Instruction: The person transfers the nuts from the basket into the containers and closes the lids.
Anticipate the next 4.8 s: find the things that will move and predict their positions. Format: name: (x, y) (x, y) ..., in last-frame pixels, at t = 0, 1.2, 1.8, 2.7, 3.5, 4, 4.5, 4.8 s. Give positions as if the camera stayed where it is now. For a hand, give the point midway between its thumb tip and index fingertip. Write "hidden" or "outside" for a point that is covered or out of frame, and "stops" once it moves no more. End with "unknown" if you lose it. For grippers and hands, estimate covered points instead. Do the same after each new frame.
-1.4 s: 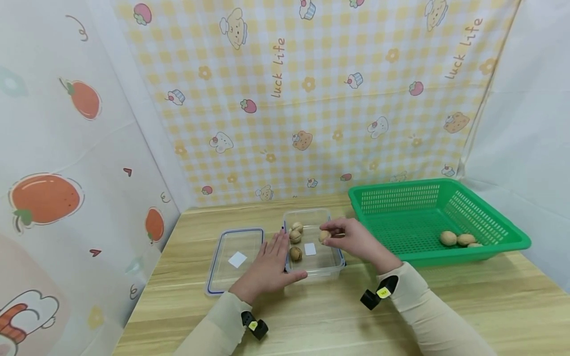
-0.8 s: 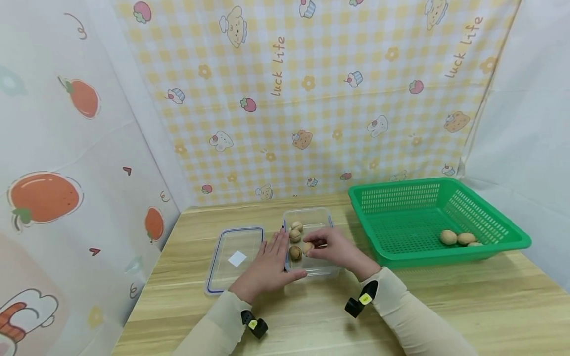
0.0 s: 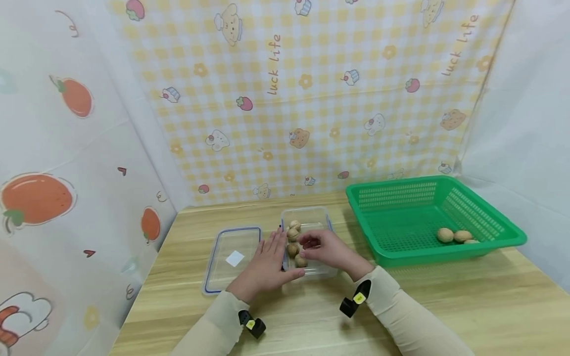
pale round walnut: (444, 235) (444, 235) (444, 235) (434, 233) (404, 216) (386, 211) (372, 209) (360, 212)
right hand: (296, 248) (408, 193) (434, 207) (431, 235) (400, 217) (383, 212) (369, 210) (357, 212)

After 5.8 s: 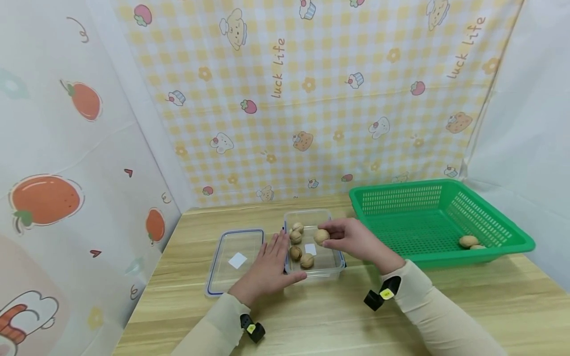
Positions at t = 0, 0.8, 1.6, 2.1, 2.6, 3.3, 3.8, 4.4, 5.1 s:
pale round walnut: (322, 236) (316, 268) stops
oval walnut: (468, 241) (468, 241) (468, 241) (468, 241) (468, 241) (446, 236) (426, 224) (389, 219) (357, 223)
right hand: (318, 237) (305, 246) (390, 201) (440, 206) (450, 229) (438, 237) (417, 226) (381, 221) (348, 223)

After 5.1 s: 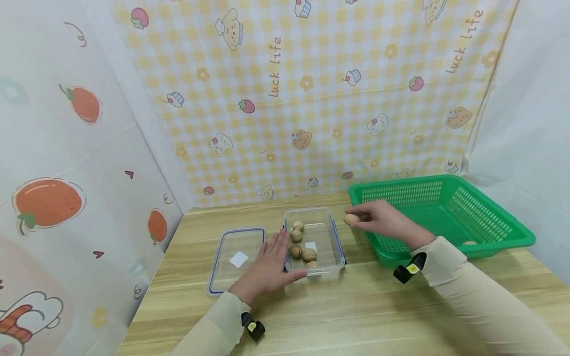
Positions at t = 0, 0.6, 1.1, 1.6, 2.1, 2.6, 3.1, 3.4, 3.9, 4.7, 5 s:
oval walnut: (352, 220) (333, 231) (312, 243) stops
light brown walnut: (469, 243) (469, 243) (469, 243) (469, 243) (469, 243) (456, 242) (446, 241) (434, 238) (411, 233) (381, 224) (372, 218)
right hand: (347, 220) (326, 233) (327, 236) (372, 208) (427, 201) unknown

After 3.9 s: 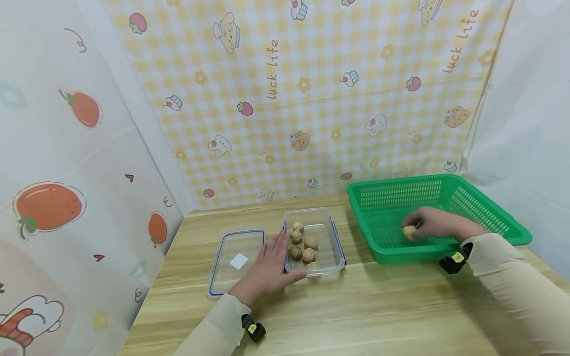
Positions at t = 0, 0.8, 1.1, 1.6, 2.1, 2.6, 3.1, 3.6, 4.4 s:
light brown walnut: (410, 232) (380, 224) (371, 219) (346, 217) (323, 227) (321, 237) (324, 250) stops
right hand: (403, 234) (374, 225) (364, 219) (340, 218) (317, 226) (314, 238) (315, 239) (283, 223) (255, 255)

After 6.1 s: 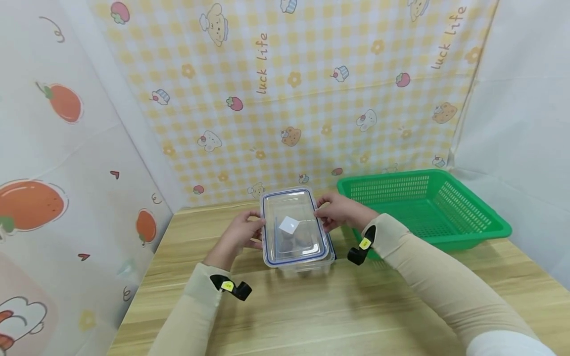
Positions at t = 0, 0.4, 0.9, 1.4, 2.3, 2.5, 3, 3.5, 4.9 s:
clear lid with blue seal: (291, 226) (290, 223) (289, 202) (289, 178) (294, 201) (296, 214) (300, 230) (300, 231) (295, 219)
left hand: (261, 220) (261, 216) (257, 192) (251, 178) (281, 220) (286, 231) (291, 245) (291, 245) (262, 223)
right hand: (312, 212) (312, 209) (309, 189) (311, 173) (307, 217) (308, 231) (309, 244) (309, 244) (321, 218)

